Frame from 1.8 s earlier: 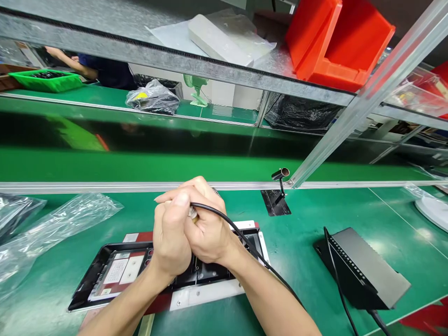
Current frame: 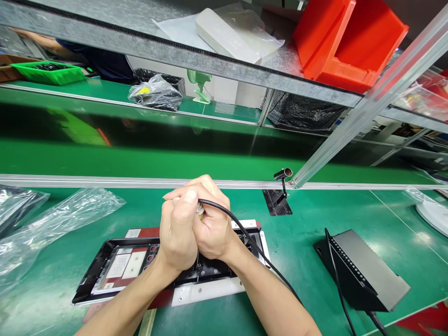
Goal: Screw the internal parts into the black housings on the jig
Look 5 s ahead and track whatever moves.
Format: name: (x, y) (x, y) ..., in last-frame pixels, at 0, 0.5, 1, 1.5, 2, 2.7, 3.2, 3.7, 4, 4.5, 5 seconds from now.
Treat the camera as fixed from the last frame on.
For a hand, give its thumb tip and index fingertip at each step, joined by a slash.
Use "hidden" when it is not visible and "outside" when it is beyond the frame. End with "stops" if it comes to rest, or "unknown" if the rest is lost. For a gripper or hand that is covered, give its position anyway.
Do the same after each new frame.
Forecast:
left hand: (194, 190)/(214, 211) (195, 190)/(212, 213) (196, 191)/(212, 211) (195, 190)/(210, 208) (196, 191)/(214, 208) (194, 189)/(195, 226) (194, 190)/(205, 219) (194, 190)/(195, 226) (193, 191)/(209, 219) (194, 192)/(202, 226) (193, 191)/(197, 228)

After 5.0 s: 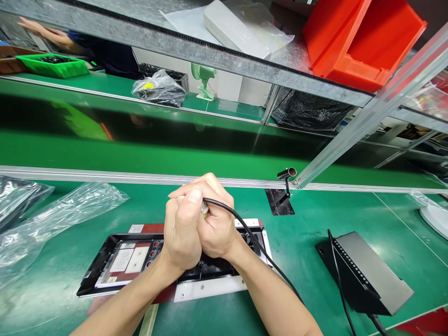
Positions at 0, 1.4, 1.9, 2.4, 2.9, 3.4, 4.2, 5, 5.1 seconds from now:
left hand: (198, 189)/(201, 225) (199, 188)/(210, 223) unknown

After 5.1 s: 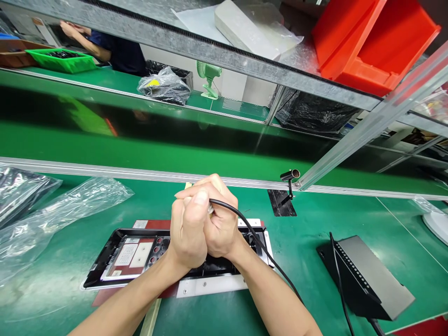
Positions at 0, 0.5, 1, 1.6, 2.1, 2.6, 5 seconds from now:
yellow-handled corded soldering iron: (211, 208) (212, 210) (217, 211) (201, 224) (204, 224) (203, 224) (199, 224)
left hand: (203, 191)/(200, 225) (206, 191)/(214, 224) (212, 202)/(227, 225) (194, 234)/(186, 248) stops
right hand: (189, 201)/(176, 203) (188, 202)/(173, 204) (202, 204)/(182, 184) (216, 193)/(205, 215) (221, 192)/(207, 215) (220, 190)/(208, 215) (213, 192)/(207, 216)

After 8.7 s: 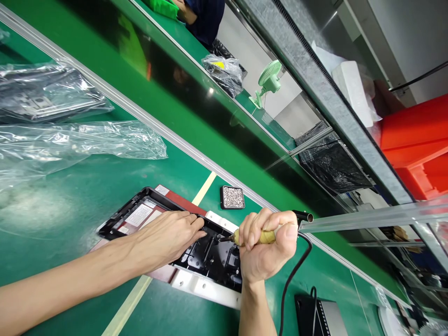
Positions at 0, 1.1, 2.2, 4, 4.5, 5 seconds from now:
right hand: (291, 215)/(268, 232) (288, 212)/(265, 229) (284, 213)/(266, 232) (285, 206)/(268, 225) (286, 207)/(267, 229) (286, 213)/(269, 233)

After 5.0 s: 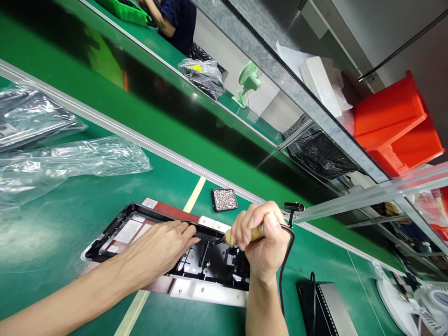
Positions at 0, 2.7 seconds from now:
yellow-handled corded soldering iron: (249, 233) (308, 213)
left hand: (193, 234)/(183, 243) (171, 242)/(171, 246)
right hand: (266, 208)/(253, 229) (310, 229)/(301, 221)

